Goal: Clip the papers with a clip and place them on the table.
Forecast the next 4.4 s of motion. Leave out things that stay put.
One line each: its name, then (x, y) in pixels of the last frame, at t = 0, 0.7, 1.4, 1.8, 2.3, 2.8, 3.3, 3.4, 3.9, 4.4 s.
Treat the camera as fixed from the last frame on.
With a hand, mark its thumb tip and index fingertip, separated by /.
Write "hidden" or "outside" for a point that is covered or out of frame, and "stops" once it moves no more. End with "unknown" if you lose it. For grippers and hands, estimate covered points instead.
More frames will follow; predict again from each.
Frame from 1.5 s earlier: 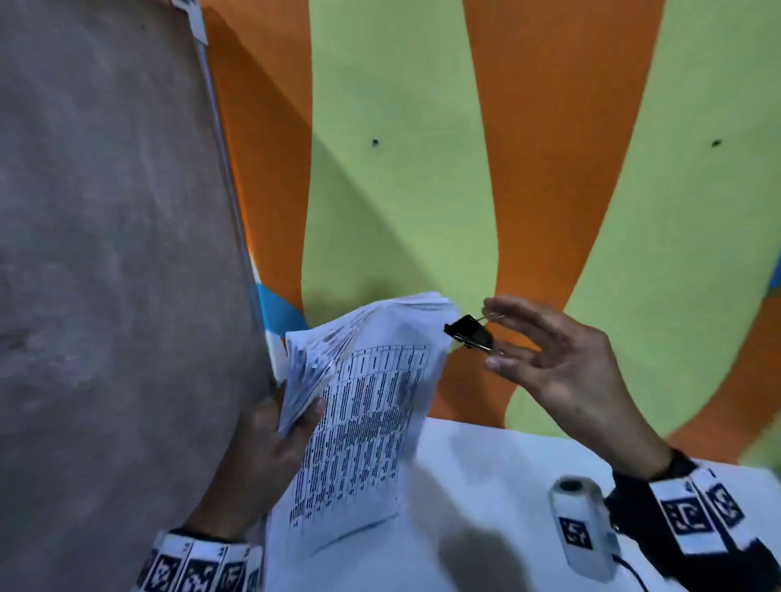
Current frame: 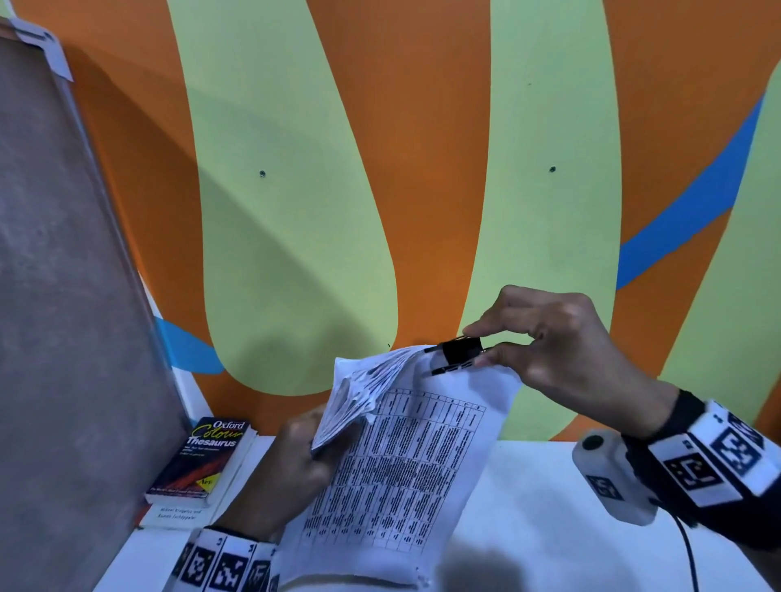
stack of printed papers: (400, 464) (420, 464) (419, 465) (416, 451) (423, 412) (425, 454) (425, 510) (422, 529) (411, 539) (411, 539)
black binder clip: (460, 352) (448, 360) (443, 357) (450, 357) (413, 316) (413, 360) (419, 398) (415, 429) (400, 448) (400, 448)
left hand: (367, 427)/(382, 443) (395, 419)/(396, 443) (387, 413)/(372, 434) (397, 410)/(397, 412) (385, 394)/(370, 384) (393, 454)/(377, 457) (377, 538)/(373, 539) (377, 552)/(365, 564) outside/(376, 574) outside/(378, 582)
right hand: (472, 359)/(466, 334) (461, 363)/(455, 333) (426, 422)/(419, 306) (437, 397)/(449, 366) (486, 363)/(495, 347) (475, 461)/(481, 436) (480, 540)/(485, 534) (482, 560)/(483, 553) outside outside

